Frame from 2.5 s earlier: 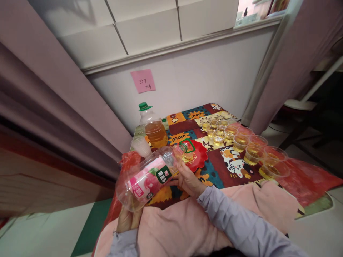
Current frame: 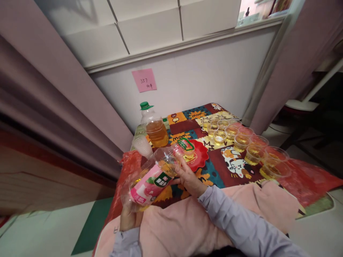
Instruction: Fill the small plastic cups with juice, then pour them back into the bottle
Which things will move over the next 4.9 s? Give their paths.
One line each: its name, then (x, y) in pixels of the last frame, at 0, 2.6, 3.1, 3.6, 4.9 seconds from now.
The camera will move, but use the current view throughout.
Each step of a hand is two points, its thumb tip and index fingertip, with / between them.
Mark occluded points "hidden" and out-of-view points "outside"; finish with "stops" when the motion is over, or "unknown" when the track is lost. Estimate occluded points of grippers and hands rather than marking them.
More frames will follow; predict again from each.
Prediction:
clear juice bottle with pink label: (153, 179) hidden (145, 184) (145, 185) (144, 189)
small clear plastic cup: (189, 152) (218, 139) (228, 145) (228, 144) (228, 150)
right hand: (174, 167)/(175, 153) (217, 149)/(218, 132) (224, 149)/(226, 133) (224, 147)/(227, 134) (141, 146)/(142, 147)

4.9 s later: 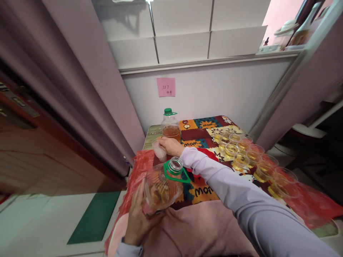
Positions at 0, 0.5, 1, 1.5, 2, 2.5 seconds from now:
clear juice bottle with pink label: (163, 187) (162, 187) (163, 182) (165, 182) (166, 180) (170, 179)
small clear plastic cup: (159, 148) (164, 132) (200, 160) (201, 160) (201, 160) (206, 162)
left hand: (162, 207)/(144, 183) (163, 206)/(142, 181) (165, 201)/(147, 174) (166, 201)/(147, 174) (167, 200)/(148, 174) (169, 199)/(151, 172)
right hand: (160, 146)/(159, 147) (168, 135)/(168, 136) (203, 161)/(202, 164) (202, 163)/(202, 153) (200, 161)/(205, 148) (187, 185)/(179, 162)

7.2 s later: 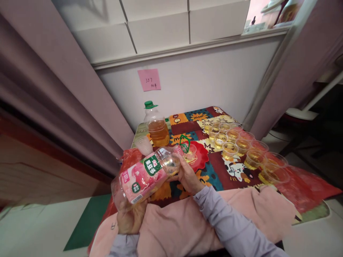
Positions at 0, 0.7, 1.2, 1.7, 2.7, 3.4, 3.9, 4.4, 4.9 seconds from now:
clear juice bottle with pink label: (147, 176) (147, 175) (148, 174) (149, 173) (149, 171) (150, 171) stops

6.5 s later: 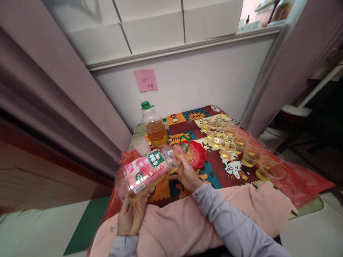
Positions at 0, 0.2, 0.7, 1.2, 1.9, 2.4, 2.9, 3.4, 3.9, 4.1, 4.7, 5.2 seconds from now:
clear juice bottle with pink label: (150, 170) (149, 170) (150, 170) (149, 170) (149, 170) (150, 172) (147, 178) (145, 179) stops
small clear plastic cup: (189, 153) (189, 153) (189, 153) (189, 153) (189, 153) (189, 153) (189, 153) (189, 153) (189, 153) (189, 153) (187, 152) (196, 148)
left hand: (128, 194)/(135, 186) (128, 194)/(136, 186) (129, 196)/(133, 186) (129, 195)/(133, 187) (129, 195)/(134, 187) (131, 190)/(134, 180) (128, 199)/(118, 185) (145, 203)/(121, 184) stops
right hand: (179, 154)/(169, 154) (179, 154)/(169, 153) (179, 154)/(170, 153) (179, 154)/(169, 153) (179, 154)/(169, 153) (177, 155)/(171, 153) (175, 161)/(171, 155) (169, 168)/(167, 156) (180, 151)/(180, 149) (185, 145)/(188, 137) (185, 156)/(188, 144) (191, 151)/(196, 142)

